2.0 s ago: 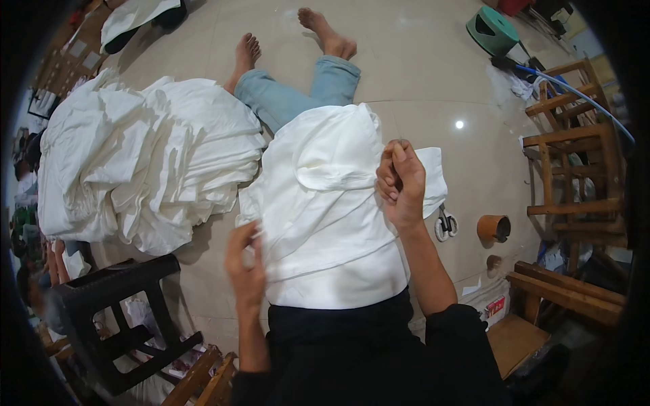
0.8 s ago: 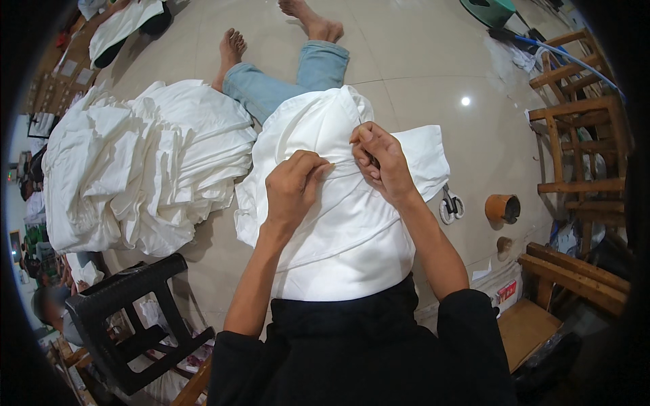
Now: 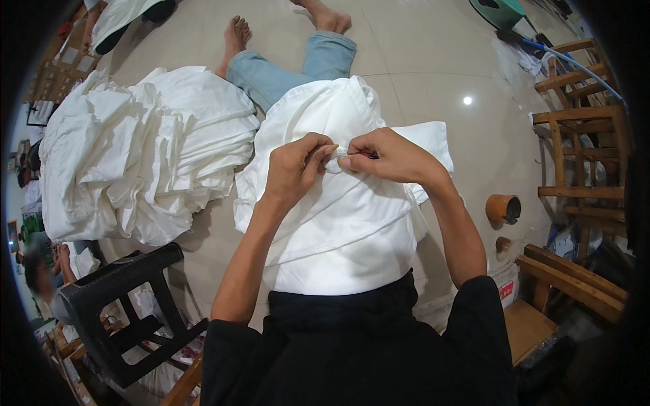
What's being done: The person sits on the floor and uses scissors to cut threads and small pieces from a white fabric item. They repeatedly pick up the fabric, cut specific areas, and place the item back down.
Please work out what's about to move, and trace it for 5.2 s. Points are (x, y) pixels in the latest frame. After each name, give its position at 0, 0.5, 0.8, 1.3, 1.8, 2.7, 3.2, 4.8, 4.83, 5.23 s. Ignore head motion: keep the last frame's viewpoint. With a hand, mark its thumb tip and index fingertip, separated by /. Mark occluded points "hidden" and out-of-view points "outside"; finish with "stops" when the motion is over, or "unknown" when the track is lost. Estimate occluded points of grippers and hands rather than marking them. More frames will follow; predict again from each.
white fabric garment: (335, 193) (330, 193) (331, 193) (332, 193) (331, 194) (326, 194) (323, 194) (326, 152) stops
left hand: (328, 149)/(330, 148) (328, 162)/(329, 157) (327, 158)/(328, 152) (331, 156)/(329, 151) (324, 151)/(326, 151) (326, 149)/(328, 150) (315, 142)/(321, 147) (331, 162)/(342, 167) stops

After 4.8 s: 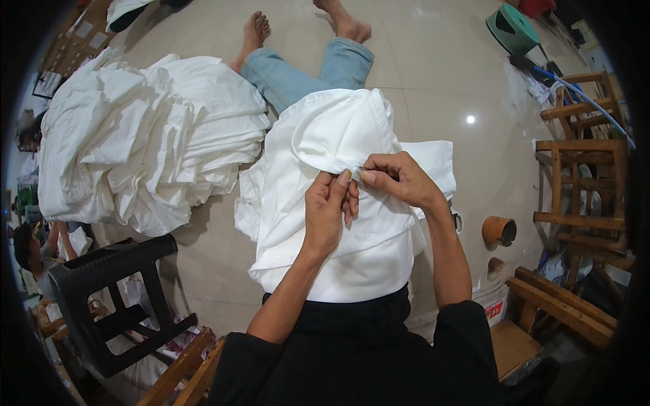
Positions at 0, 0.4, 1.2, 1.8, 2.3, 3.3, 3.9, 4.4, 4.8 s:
white fabric garment: (340, 162) (338, 164) (336, 164) (334, 163) (330, 165) (358, 200) (327, 195) (339, 199) (326, 202)
red-handled thread snips: hidden hidden hidden hidden (377, 172) (476, 217) (427, 224) (425, 209) (422, 214)
left hand: (344, 173)/(353, 179) (346, 172)/(354, 179) (349, 174)/(357, 180) (345, 174)/(356, 181) (333, 176)/(354, 186) (324, 199)/(327, 168) (232, 92)/(232, 94) (329, 264)/(341, 258) (229, 255)/(233, 255)
right hand: (363, 175)/(370, 186) (363, 174)/(370, 185) (362, 173)/(371, 186) (367, 170)/(376, 185) (351, 171)/(358, 162) (460, 204)/(470, 196) (409, 212)/(412, 212) (408, 196)/(409, 200) (407, 196)/(407, 203)

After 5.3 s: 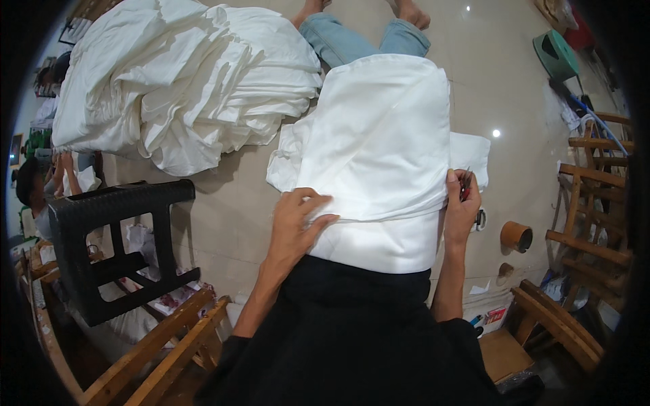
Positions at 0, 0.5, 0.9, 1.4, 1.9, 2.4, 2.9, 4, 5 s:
white fabric garment: (376, 167) (371, 163) (390, 116) (397, 159) (408, 165) (391, 155) (388, 154) (384, 158) (386, 153)
red-handled thread snips: (464, 189) (465, 195) (473, 186) (464, 159) (453, 117) (436, 129) (424, 128) (417, 122) (450, 137)
left hand: (320, 217)/(318, 200) (222, 260)/(215, 258) (443, 176)/(454, 154) (400, 98)/(399, 86) (421, 118)/(417, 101) (420, 97)/(411, 105) (422, 85)/(415, 98) (424, 84)/(418, 94) (205, 209)/(208, 216)
right hand: (452, 172)/(450, 180) (450, 183)/(455, 183) (449, 175)/(467, 154) (446, 149)/(461, 134) (461, 115)/(435, 117) (428, 121)/(422, 130) (411, 120)/(421, 133) (406, 114)/(415, 124) (452, 124)/(441, 134)

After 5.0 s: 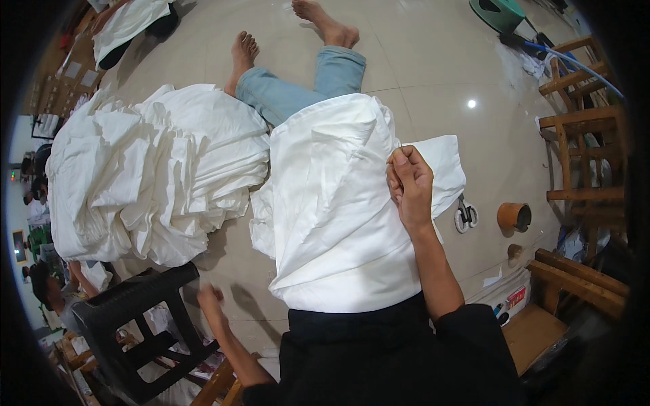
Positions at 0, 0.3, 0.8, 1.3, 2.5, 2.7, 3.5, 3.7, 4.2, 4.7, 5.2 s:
white fabric garment: (340, 203) (340, 203) (354, 210) (356, 217) (349, 210) (349, 208) (350, 209) (349, 209) (345, 209) (328, 216) (340, 212)
red-handled thread snips: (400, 164) (418, 168) (398, 189) (399, 179) (376, 169) (373, 168) (373, 176) (375, 176) (376, 169) (378, 175) (376, 169)
left hand: (209, 286)/(214, 291) (240, 303)/(226, 292) (336, 172)/(349, 135) (350, 194)/(349, 162) (347, 182)/(347, 167) (346, 173)/(339, 166) (354, 163)/(345, 158) (352, 161)/(345, 158) (193, 188)/(213, 190) (262, 241)/(254, 226) (341, 179)/(333, 166)
right hand: (397, 151)/(391, 164) (395, 160)/(400, 157) (391, 191)/(394, 175) (375, 178)/(378, 168) (370, 171)/(368, 181) (367, 172)/(367, 182) (355, 177)/(367, 183) (356, 177)/(365, 185) (377, 162)/(377, 181) (370, 143)/(360, 161) (377, 143)/(367, 156)

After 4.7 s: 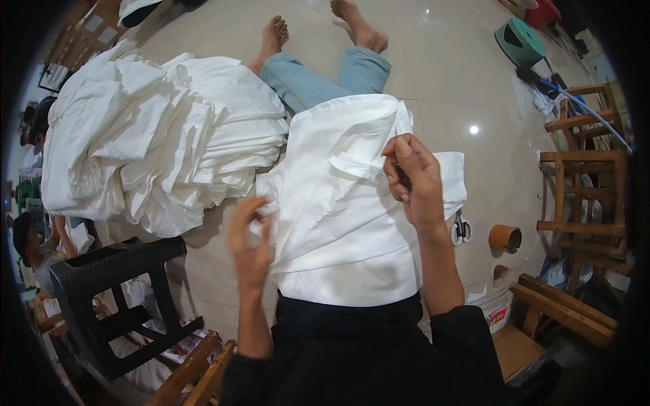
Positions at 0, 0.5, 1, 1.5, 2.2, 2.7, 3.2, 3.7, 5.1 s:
white fabric garment: (348, 203) (353, 204) (344, 206) (344, 204) (353, 201) (383, 215) (388, 215) (379, 207) (359, 199)
red-handled thread snips: (402, 173) (398, 168) (370, 176) (373, 172) (443, 163) (450, 180) (441, 185) (425, 184) (405, 153)
left hand: (269, 222)/(264, 204) (359, 173)/(353, 160) (335, 151)/(339, 152) (248, 146)/(256, 153) (216, 261)/(205, 247) (395, 199)/(396, 187) (391, 200)/(389, 195) (377, 204)/(374, 191) (336, 131)/(338, 139)
right hand: (402, 142)/(387, 157) (403, 144)/(391, 155) (357, 175)/(371, 183) (365, 170)/(372, 179) (454, 154)/(440, 158) (462, 170)/(444, 180) (424, 175)/(420, 181) (412, 180)/(403, 184) (405, 147)/(385, 158)

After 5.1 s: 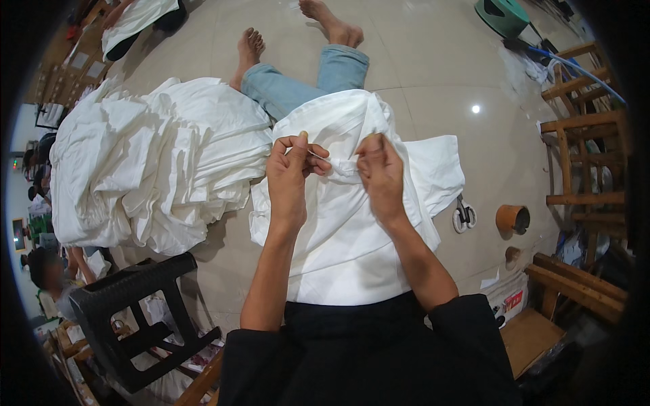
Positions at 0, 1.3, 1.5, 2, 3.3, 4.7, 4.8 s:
red-handled thread snips: (378, 147) (371, 179) (371, 178) (412, 166) (427, 220) (407, 169) (404, 168)
left hand: (304, 137)/(309, 144) (348, 166)/(343, 161) (348, 165)/(343, 160) (224, 294)/(212, 293) (253, 166)/(253, 144) (353, 160)/(345, 162) (353, 156)/(345, 162)
right hand: (375, 141)/(359, 155) (352, 182)/(363, 181) (351, 179)/(362, 180) (420, 156)/(404, 166) (411, 212)/(417, 212) (389, 159)/(383, 166) (391, 158)/(381, 166)

